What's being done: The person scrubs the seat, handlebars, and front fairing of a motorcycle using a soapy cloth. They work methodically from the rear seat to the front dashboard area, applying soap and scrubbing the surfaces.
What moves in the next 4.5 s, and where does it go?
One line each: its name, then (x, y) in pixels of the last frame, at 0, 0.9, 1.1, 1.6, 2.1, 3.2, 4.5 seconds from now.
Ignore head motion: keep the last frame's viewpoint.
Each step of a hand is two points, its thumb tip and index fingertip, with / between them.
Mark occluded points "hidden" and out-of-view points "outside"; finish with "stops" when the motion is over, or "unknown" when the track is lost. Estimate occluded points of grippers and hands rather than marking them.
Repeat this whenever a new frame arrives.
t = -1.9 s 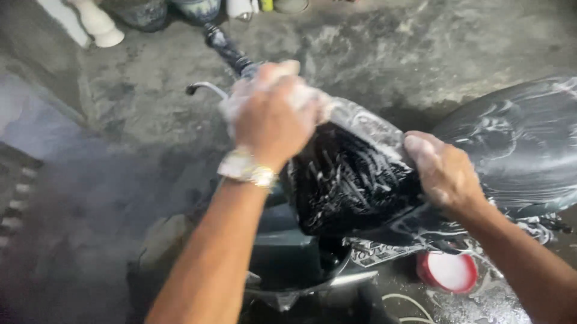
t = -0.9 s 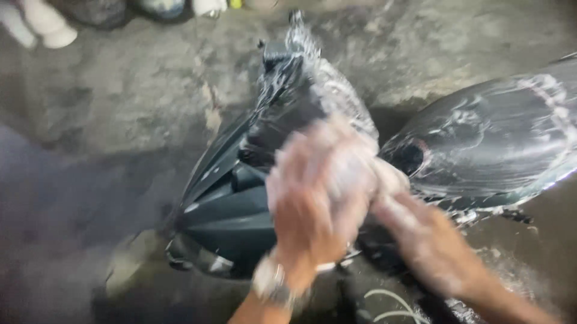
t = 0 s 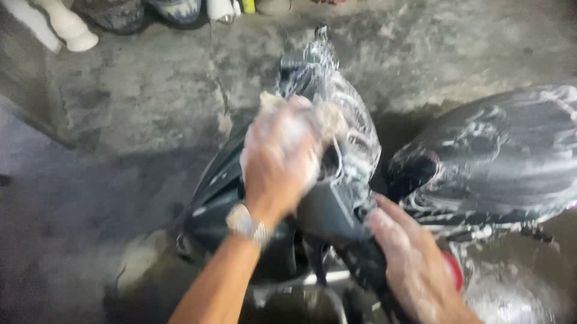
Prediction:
soapy beige cloth: (302, 131) (291, 132) (280, 134) (290, 116) (312, 173) (259, 231) (213, 170)
motorcycle handlebar with dark visor: (320, 157) (316, 136) stops
left hand: (323, 152)/(325, 128) (301, 154)/(311, 120) (278, 136)/(273, 123) (292, 116)/(293, 102) (317, 172)/(312, 141) (254, 229)/(244, 217) (216, 162)/(219, 153)
right hand: (372, 233)/(342, 226) (344, 190)/(357, 136) (326, 127)/(328, 102) (326, 120)/(328, 100) (330, 119)/(328, 101) (322, 125)/(331, 101) (310, 198)/(323, 173)

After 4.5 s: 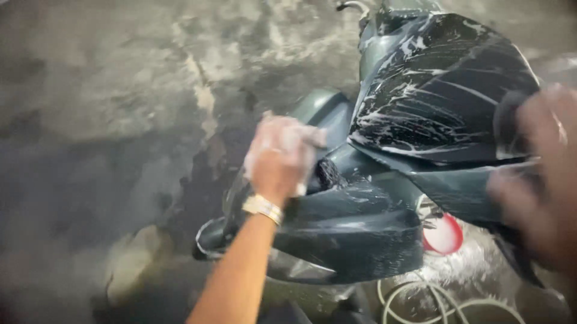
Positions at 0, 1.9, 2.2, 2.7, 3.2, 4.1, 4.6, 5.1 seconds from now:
soapy beige cloth: (293, 151) (280, 222) (261, 236) (291, 228) (294, 221) (348, 172) (288, 224) (303, 245)
left hand: (301, 140)/(296, 128) (264, 202)/(252, 189) (250, 222)/(232, 219) (286, 226)/(262, 215) (310, 214)/(283, 196) (379, 171)/(356, 140) (286, 223)/(274, 209) (289, 237)/(276, 232)
right hand: (480, 179)/(498, 146) (399, 186)/(424, 201) (392, 182)/(421, 187) (403, 191)/(422, 190) (432, 199)/(436, 196) (425, 199)/(424, 197) (416, 197)/(423, 180) (419, 200)/(423, 180)

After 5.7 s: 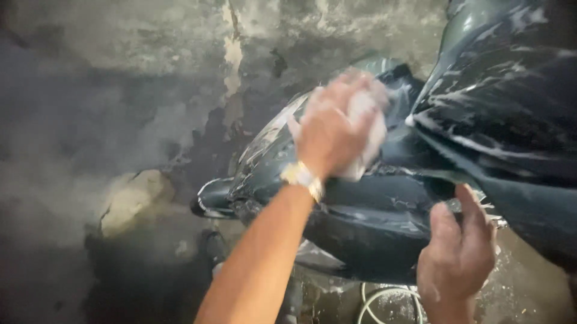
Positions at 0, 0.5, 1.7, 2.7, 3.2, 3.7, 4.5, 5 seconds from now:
soapy beige cloth: (361, 126) (314, 128) outside outside (371, 192) (339, 236) (285, 129) (343, 135)
left hand: (364, 106)/(365, 82) (318, 121)/(328, 99) outside outside (368, 185)/(358, 171) (329, 225)/(313, 201) (281, 113)/(287, 98) (345, 119)/(346, 104)
right hand: (441, 210)/(460, 192) (429, 220)/(455, 199) (452, 239)/(515, 209) (525, 253)/outside (562, 239)/outside (400, 241)/(451, 199) (393, 225)/(438, 196) (402, 228)/(438, 199)

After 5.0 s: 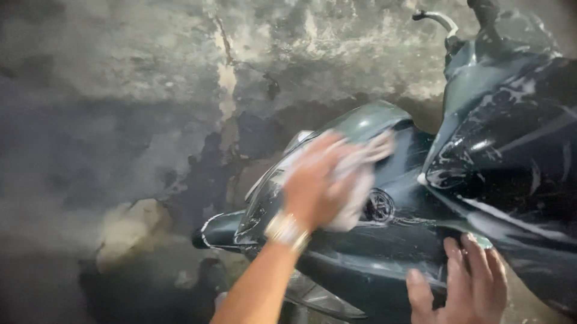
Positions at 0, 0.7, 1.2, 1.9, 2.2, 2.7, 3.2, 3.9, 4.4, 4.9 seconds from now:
soapy beige cloth: (352, 180) (423, 220) (364, 256) (321, 215) (379, 150) (281, 223) (348, 279) (369, 286) (428, 273) (386, 264)
left hand: (353, 166)/(353, 149) (439, 220)/(412, 183) (336, 239)/(321, 217) (317, 197)/(313, 171) (397, 126)/(386, 113) (262, 210)/(266, 197) (319, 260)/(293, 243) (347, 261)/(338, 254) (439, 251)/(420, 231) (385, 244)/(378, 233)
right hand: (412, 270)/(444, 242) (451, 276)/(471, 242) (437, 275)/(464, 246) (427, 263)/(449, 242) (422, 264)/(448, 244) (426, 265)/(444, 243) (436, 270)/(445, 244) (452, 278)/(457, 250) (458, 276)/(476, 248) (448, 289)/(481, 248)

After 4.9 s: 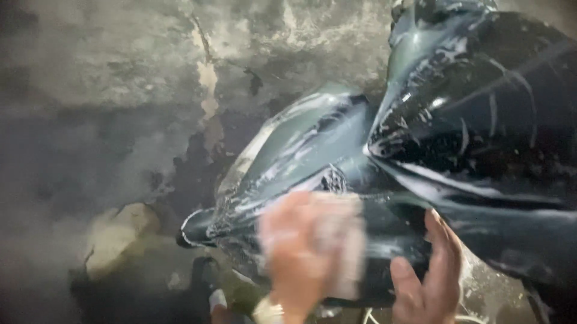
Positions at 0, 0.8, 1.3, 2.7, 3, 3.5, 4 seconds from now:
soapy beige cloth: (335, 241) (250, 157) (346, 232) (331, 224) (376, 226) (443, 267) (405, 244)
left hand: (332, 221)/(328, 211) (248, 146)/(253, 130) (339, 223)/(324, 188) (286, 213)/(301, 160) (278, 206)/(300, 158) (330, 188)/(384, 102) (303, 170)/(379, 119)
right hand: (399, 260)/(432, 216) (375, 251)/(404, 219) (393, 254)/(421, 216) (329, 233)/(366, 211) (371, 190)/(369, 218) (433, 240)/(434, 247) (382, 197)/(411, 229)

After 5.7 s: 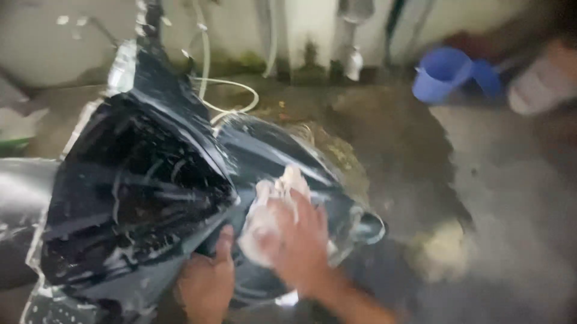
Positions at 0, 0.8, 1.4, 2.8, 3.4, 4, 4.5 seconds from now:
soapy beige cloth: (273, 216) (279, 277) (313, 252) (315, 209) (362, 205) (229, 228) outside
left hand: (229, 237)/(218, 260) (222, 243)/(219, 236) (212, 239)/(207, 242) (215, 258)/(215, 238) (223, 251)/(215, 245) (235, 290)/(221, 275) outside
right hand: (266, 228)/(279, 194) (270, 285)/(300, 251) (320, 245)/(336, 232) (312, 216)/(309, 213) (364, 195)/(358, 200) (232, 211)/(241, 191) outside

